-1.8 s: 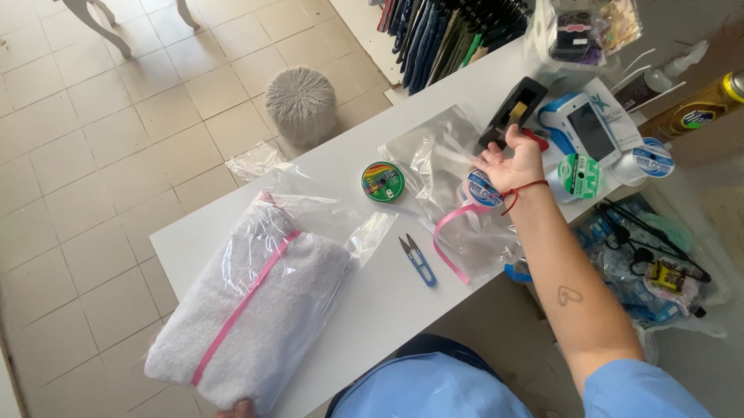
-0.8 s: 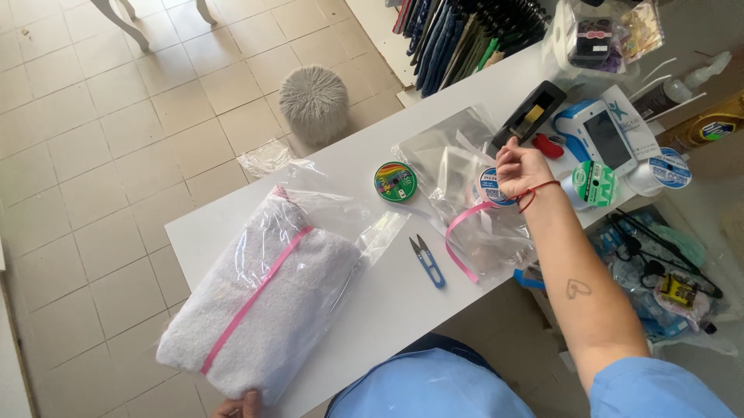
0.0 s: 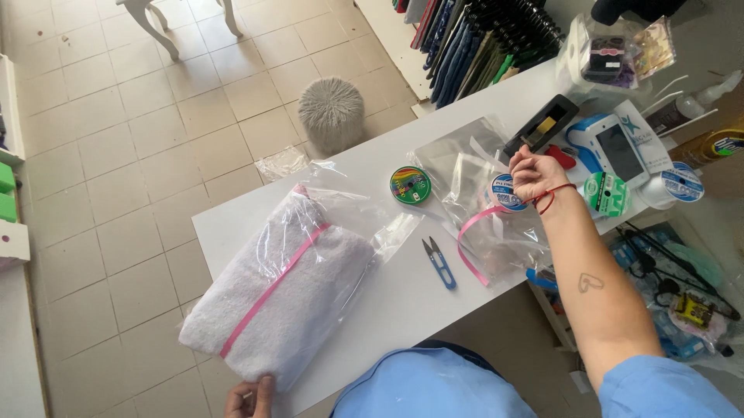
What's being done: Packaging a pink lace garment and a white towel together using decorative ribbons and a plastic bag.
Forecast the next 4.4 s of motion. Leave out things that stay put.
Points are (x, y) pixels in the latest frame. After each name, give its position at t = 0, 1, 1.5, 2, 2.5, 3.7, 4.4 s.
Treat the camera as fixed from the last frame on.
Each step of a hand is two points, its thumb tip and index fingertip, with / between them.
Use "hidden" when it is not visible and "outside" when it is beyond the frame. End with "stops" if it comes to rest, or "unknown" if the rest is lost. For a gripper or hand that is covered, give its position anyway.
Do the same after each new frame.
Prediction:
left hand: (268, 377)/(261, 393) (267, 377)/(262, 392) (270, 374)/(264, 387) (266, 381)/(264, 389) (262, 382)/(261, 392) (337, 286)/(329, 290) (330, 286)/(325, 292)
right hand: (521, 146)/(523, 153) (512, 153)/(526, 149) (502, 145)/(506, 153) (311, 384)/(312, 367) (287, 353)/(275, 343) (541, 146)/(539, 152) (538, 139)/(533, 147)

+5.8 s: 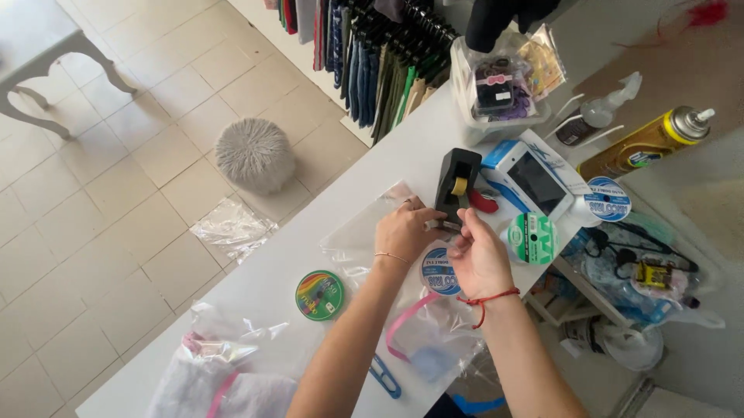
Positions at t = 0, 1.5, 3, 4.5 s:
clear plastic bag with ribbon-tied white towel and pink garment: (227, 385) outside outside outside
left hand: (443, 234)/(442, 218) outside outside outside
right hand: (474, 206)/(461, 211) outside outside outside

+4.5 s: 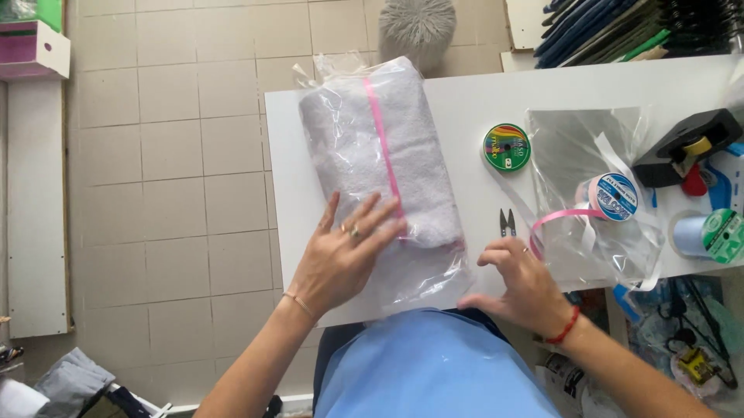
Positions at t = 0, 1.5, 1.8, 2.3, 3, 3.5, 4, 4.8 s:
clear plastic bag with ribbon-tied white towel and pink garment: (384, 172) (387, 174) (386, 167) (389, 161) (389, 151) (398, 141) (412, 136) (410, 137)
left hand: (385, 240)/(407, 221) (368, 305)/(378, 276) (363, 281)/(361, 258) (358, 236)/(355, 235) (421, 226)/(412, 218) (418, 211)/(414, 210) (433, 203)/(426, 207) (428, 205)/(419, 205)
right hand: (459, 302)/(478, 263) (461, 265)/(438, 257) (461, 247)/(447, 235) (466, 214)/(461, 211) (455, 208)/(454, 205) (547, 195)/(545, 188) (678, 159)/(681, 179) (685, 171)/(687, 167)

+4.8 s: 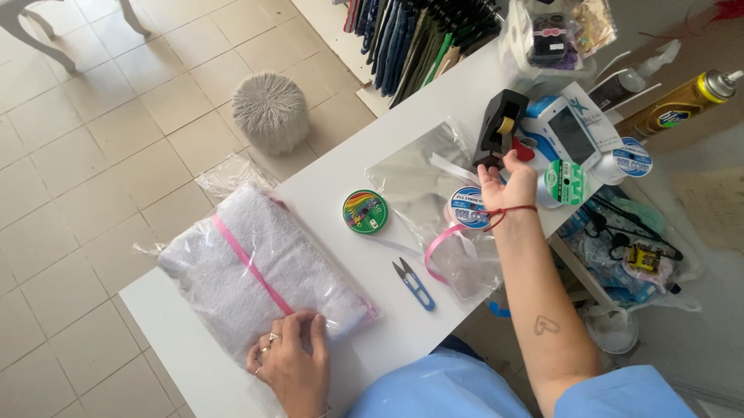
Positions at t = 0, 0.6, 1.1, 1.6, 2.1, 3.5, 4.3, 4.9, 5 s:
clear plastic bag with ribbon-tied white towel and pink garment: (263, 275) (259, 276) (258, 283) (254, 281) (263, 287) (263, 287) (257, 301) (268, 284) (268, 283)
left hand: (318, 318)/(311, 322) (315, 317)/(310, 322) (319, 318)/(309, 322) (320, 318)/(309, 321) (404, 248)/(406, 251) (441, 265)/(454, 235) (248, 390)/(257, 397) stops
right hand: (505, 159)/(508, 151) (487, 167)/(492, 162) (362, 287)/(348, 297) (350, 305)/(321, 269) (516, 165)/(520, 162) (484, 173)/(491, 174) outside/(266, 408) (280, 359)/(260, 338) (282, 354)/(248, 327)

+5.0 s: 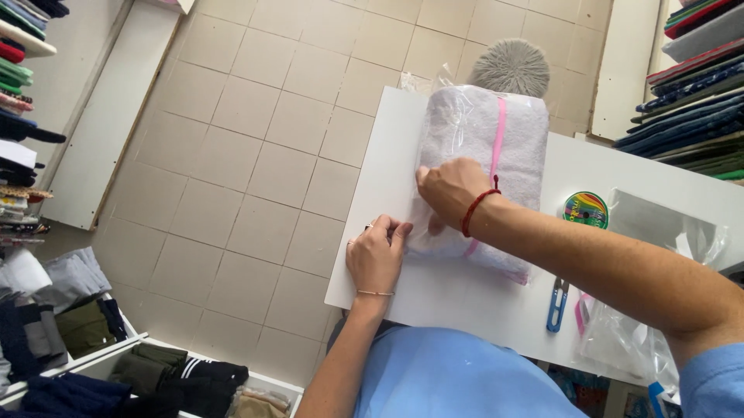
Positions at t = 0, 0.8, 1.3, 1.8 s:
clear plastic bag with ribbon-tied white towel and pink garment: (479, 180) (490, 181) (456, 231) (450, 232)
left hand: (412, 223)/(401, 235) (500, 162)/(464, 140) (386, 228)/(401, 221) (502, 281)/(449, 217)
right hand: (435, 232)/(440, 192) (541, 182)/(552, 163) (491, 276)/(494, 272) (461, 194)/(451, 164)

